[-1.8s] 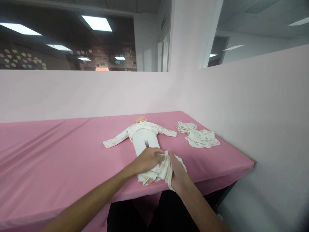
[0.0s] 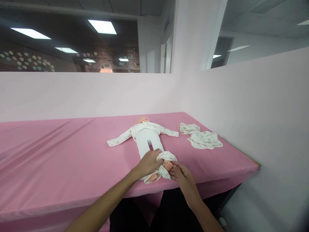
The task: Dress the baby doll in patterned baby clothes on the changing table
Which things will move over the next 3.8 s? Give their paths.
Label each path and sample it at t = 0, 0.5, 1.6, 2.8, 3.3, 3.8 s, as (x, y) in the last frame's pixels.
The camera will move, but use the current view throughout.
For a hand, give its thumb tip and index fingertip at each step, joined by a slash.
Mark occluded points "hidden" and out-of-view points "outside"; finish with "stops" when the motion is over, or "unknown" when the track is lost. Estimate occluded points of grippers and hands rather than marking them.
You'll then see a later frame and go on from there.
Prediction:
patterned baby pants: (161, 165) (159, 164) (154, 160) (152, 157) (148, 157) (149, 158)
left hand: (162, 158)/(162, 159) (160, 162)/(157, 156) (140, 140)/(135, 145) (133, 128)/(136, 129) unknown
right hand: (173, 163)/(168, 161) (173, 164)/(168, 161) (162, 141)/(163, 143) (158, 135)/(159, 136) (156, 137)/(156, 137) (157, 137)/(156, 139)

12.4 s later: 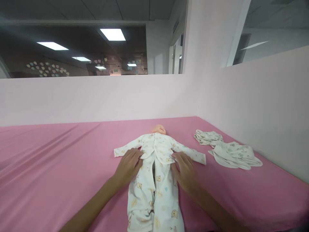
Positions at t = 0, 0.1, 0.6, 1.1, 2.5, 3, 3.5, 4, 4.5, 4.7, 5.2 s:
left hand: (139, 159)/(143, 159) (145, 161)/(146, 163) (149, 139)/(151, 144) (152, 139)/(154, 137) (151, 140)/(153, 138) (154, 141)/(156, 144) (154, 141)/(156, 142) (154, 142)/(155, 144) stops
right hand: (174, 162)/(170, 159) (169, 163)/(164, 163) (159, 138)/(158, 138) (161, 134)/(160, 134) (164, 142)/(162, 143) (159, 140)/(158, 143) (158, 139)/(158, 143) (159, 141)/(157, 144) (158, 143)/(156, 143) (158, 143)/(157, 144) (160, 143)/(159, 145)

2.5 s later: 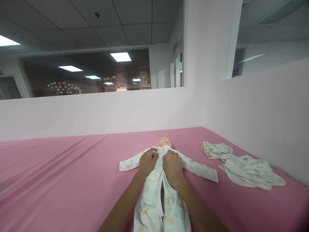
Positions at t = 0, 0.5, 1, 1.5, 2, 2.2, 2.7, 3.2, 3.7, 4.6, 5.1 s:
patterned baby shirt: (161, 157) (161, 157) (161, 157) (161, 158) (161, 158) (161, 158) (161, 158) (162, 158) (160, 158) (162, 158) (183, 161)
left hand: (157, 153)/(158, 151) (160, 155)/(161, 158) (159, 154)/(161, 155) (160, 156)/(161, 157) (161, 158)/(161, 158) (161, 159)/(161, 158) (159, 158)/(161, 159) (159, 158)/(161, 159) (155, 156)/(155, 158) (160, 161)/(155, 168) (122, 155)/(122, 159)
right hand: (170, 156)/(168, 157) (165, 153)/(164, 156) (164, 152)/(164, 157) (164, 155)/(163, 158) (164, 156)/(162, 157) (164, 157)/(163, 158) (166, 157)/(164, 159) (166, 158)/(165, 160) (166, 165)/(167, 168) (165, 162)/(168, 167) (205, 154)/(207, 160)

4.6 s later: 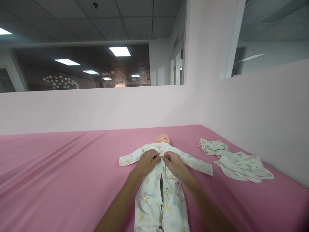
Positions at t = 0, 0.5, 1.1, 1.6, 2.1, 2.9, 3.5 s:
patterned baby shirt: (162, 153) (181, 156) (177, 154) (175, 156) (142, 162) (167, 163) (187, 164)
left hand: (159, 156)/(155, 162) (122, 150)/(123, 154) (141, 151)/(139, 152) (133, 151)/(134, 153) (127, 154)/(128, 156) unknown
right hand: (164, 157)/(167, 161) (202, 150)/(204, 155) (147, 152)/(146, 150) (144, 153)/(142, 147) (147, 148)/(148, 144) (158, 147)/(158, 143) (207, 161)/(206, 159)

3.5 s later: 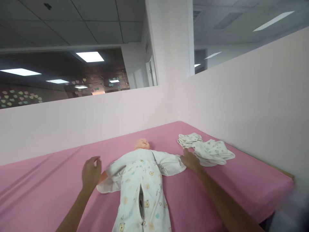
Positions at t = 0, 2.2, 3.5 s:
patterned baby shirt: (167, 162) hidden (177, 162)
left hand: (100, 159)/(101, 157) (165, 150)/(162, 147) (125, 166)/(129, 161)

